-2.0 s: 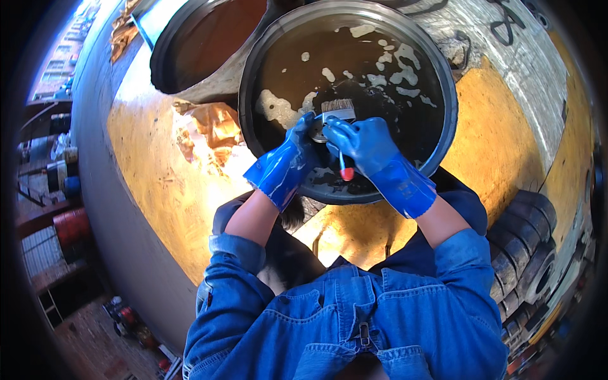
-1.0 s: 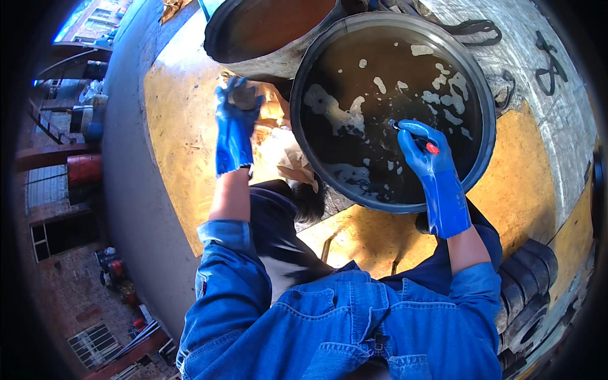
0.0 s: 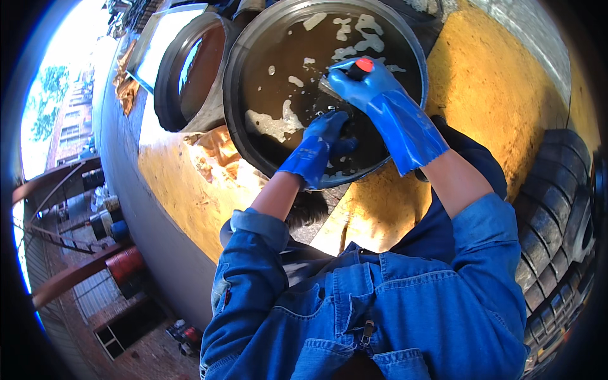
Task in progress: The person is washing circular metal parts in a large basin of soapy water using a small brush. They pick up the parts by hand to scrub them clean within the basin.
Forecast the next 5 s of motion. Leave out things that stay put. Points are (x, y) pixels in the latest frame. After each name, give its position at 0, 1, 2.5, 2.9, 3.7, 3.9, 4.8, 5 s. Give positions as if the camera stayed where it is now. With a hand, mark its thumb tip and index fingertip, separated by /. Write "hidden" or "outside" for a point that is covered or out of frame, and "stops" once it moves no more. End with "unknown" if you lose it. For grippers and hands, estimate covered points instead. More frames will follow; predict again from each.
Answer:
small brush with red-tipped handle: (344, 78) (341, 72) (302, 100) (334, 102) (320, 146) (325, 138) (335, 103) (350, 97)
round metal part with holes: hidden hidden (289, 124) (302, 125) stops
left hand: (352, 138)/(351, 117) (338, 139)/(341, 132) (294, 130)/(297, 122) (291, 122)/(301, 117) (300, 121)/(315, 118) (301, 119)/(313, 116) (287, 122)/(295, 119) (295, 125)/(300, 118)
right hand: (334, 77)/(339, 83) (331, 76)/(335, 80) (290, 108)/(298, 110) (333, 106)/(344, 109) (321, 146)/(311, 145) (325, 136)/(319, 134) (329, 103)/(328, 102) (332, 98)/(335, 103)

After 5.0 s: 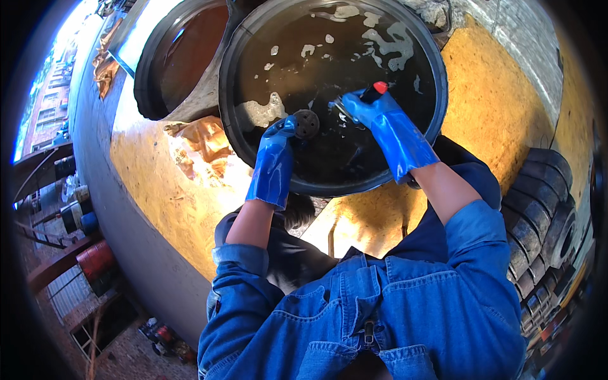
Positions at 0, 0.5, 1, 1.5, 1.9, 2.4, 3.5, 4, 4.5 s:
small brush with red-tipped handle: (359, 100) (343, 110) (328, 132) (336, 131) (335, 134) (329, 158) (338, 117) (342, 119) (357, 96)
round metal part with holes: (305, 123) (302, 117) (307, 132) (306, 130) (307, 133) (314, 137) hidden hidden hidden
left hand: (294, 123)/(299, 116) (290, 116)/(293, 109) (309, 123)/(318, 115) (295, 120)/(306, 110) (292, 120)/(306, 113) (296, 111)/(322, 117) (310, 123)/(312, 115) (164, 165)/(170, 167) (290, 113)/(279, 103)
right hand: (340, 99)/(341, 104) (325, 116)/(330, 125) (329, 134)/(321, 123) (324, 139)/(314, 128) (324, 138)/(313, 129) (319, 153)/(310, 149) (338, 122)/(340, 119) (334, 124)/(335, 122) (348, 100)/(352, 102)

